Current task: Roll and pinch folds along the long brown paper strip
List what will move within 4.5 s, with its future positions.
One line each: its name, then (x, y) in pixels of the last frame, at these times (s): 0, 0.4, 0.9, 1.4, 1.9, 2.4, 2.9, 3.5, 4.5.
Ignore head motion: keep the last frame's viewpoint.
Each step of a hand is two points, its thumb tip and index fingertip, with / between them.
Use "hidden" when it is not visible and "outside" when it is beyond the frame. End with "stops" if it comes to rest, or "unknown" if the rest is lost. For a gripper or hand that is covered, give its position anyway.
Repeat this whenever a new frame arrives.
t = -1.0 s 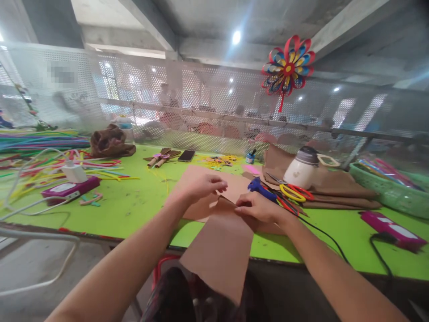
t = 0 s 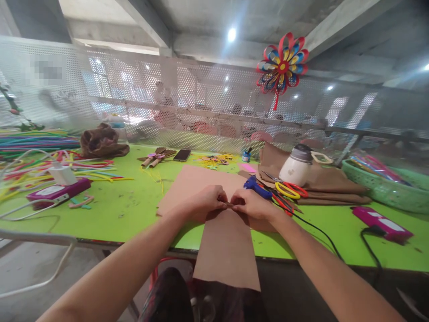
left hand: (227, 206)/(225, 206) (225, 206)/(226, 205) (223, 208)/(226, 208) (219, 206)/(226, 203) (227, 208)/(225, 207) (214, 209)/(222, 212) (227, 210)/(224, 208) (230, 208)/(225, 207) (211, 202)/(214, 206)
right hand: (233, 208)/(232, 207) (230, 207)/(231, 207) (233, 209)/(232, 209) (241, 210)/(238, 211) (236, 209)/(240, 211) (246, 210)/(241, 213) (238, 211)/(241, 212) (238, 210)/(241, 211) (242, 208)/(243, 210)

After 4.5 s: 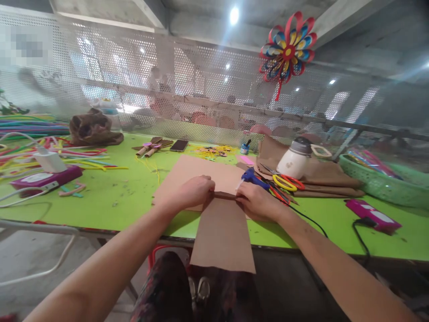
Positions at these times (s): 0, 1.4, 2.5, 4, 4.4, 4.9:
long brown paper strip: (223, 230) (227, 224) (229, 225) (235, 218) stops
left hand: (207, 193)/(211, 196) (232, 181)/(222, 191) (234, 185)/(226, 192) (238, 183)/(237, 184) stops
right hand: (238, 199)/(240, 201) (241, 193)/(237, 195) (241, 185)/(245, 192) (245, 184)/(242, 183) stops

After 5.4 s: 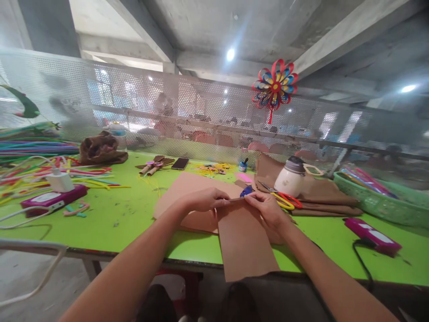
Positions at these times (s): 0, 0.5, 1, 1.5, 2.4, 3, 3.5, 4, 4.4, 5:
long brown paper strip: (243, 238) (243, 237) (238, 238) (233, 241) (229, 249) (223, 247) (226, 247) (227, 237) (230, 247) (228, 256)
left hand: (231, 204)/(227, 212) (230, 204)/(225, 213) (229, 204)/(225, 209) (231, 204)/(229, 209) (227, 210)/(219, 216) (225, 207)/(215, 209) (222, 208)/(213, 212) (219, 200)/(210, 206) (219, 198)/(211, 206) (217, 189)/(221, 192)

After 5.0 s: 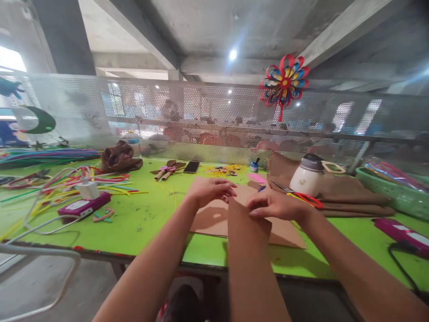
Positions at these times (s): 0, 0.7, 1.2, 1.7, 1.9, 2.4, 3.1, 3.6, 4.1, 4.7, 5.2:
long brown paper strip: (251, 259) (241, 255) (242, 257) (244, 253) (237, 258) (242, 256) (241, 254) (241, 254) (239, 254) (239, 249) (241, 250)
left hand: (234, 191)/(238, 194) (239, 219)/(236, 219) (236, 219)/(235, 220) (226, 219)/(236, 220) (228, 220)/(235, 220) (239, 219)/(236, 219) (226, 221)/(239, 220) (241, 219)/(234, 218) (239, 218)/(234, 220) (230, 222)/(234, 226) (231, 221)/(233, 224)
right hand: (252, 217)/(247, 219) (246, 221)/(245, 220) (248, 221)/(248, 222) (257, 223)/(252, 225) (250, 222)/(249, 222) (247, 221)/(248, 222) (258, 224)/(251, 225) (249, 218)/(250, 223) (246, 219)/(249, 222) (256, 228)/(254, 227) (257, 224)/(249, 225)

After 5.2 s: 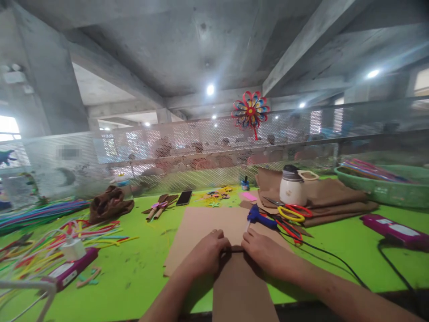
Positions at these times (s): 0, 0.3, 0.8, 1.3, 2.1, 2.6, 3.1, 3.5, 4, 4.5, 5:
long brown paper strip: (241, 286) (244, 273) (242, 269) (248, 278) (252, 285) (253, 279) (253, 276) (246, 261) (253, 279) (252, 273) (249, 267)
left hand: (226, 254)/(229, 257) (232, 226)/(232, 236) (234, 233)/(234, 239) (238, 235)/(242, 236) (239, 240)/(238, 247) (239, 239)/(237, 246) (237, 239)/(237, 242) (238, 243)/(237, 248) (235, 243)/(232, 246) (232, 241)/(231, 246) (227, 232)/(223, 240)
right hand: (253, 252)/(246, 254) (249, 235)/(238, 236) (244, 230)/(235, 226) (239, 228)/(240, 231) (240, 231)/(245, 237) (240, 233)/(248, 240) (239, 229)/(247, 238) (241, 239)/(241, 243) (242, 234)/(247, 239) (247, 232)/(250, 236) (250, 221)/(254, 227)

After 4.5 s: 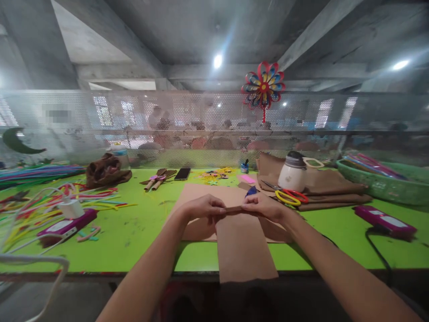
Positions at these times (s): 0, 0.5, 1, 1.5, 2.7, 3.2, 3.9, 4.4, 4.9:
long brown paper strip: (244, 243) (242, 238) (258, 261) (225, 249) (231, 250) stops
left hand: (228, 214)/(226, 219) (224, 207)/(219, 214) (236, 221)/(234, 227) unknown
right hand: (243, 209)/(245, 212) (248, 198)/(251, 205) (253, 225)/(240, 220) (246, 219)/(243, 221) (235, 222)/(235, 224) (239, 223)/(239, 226) (243, 226)/(243, 228) (237, 225)/(238, 225) (238, 224)/(239, 227)

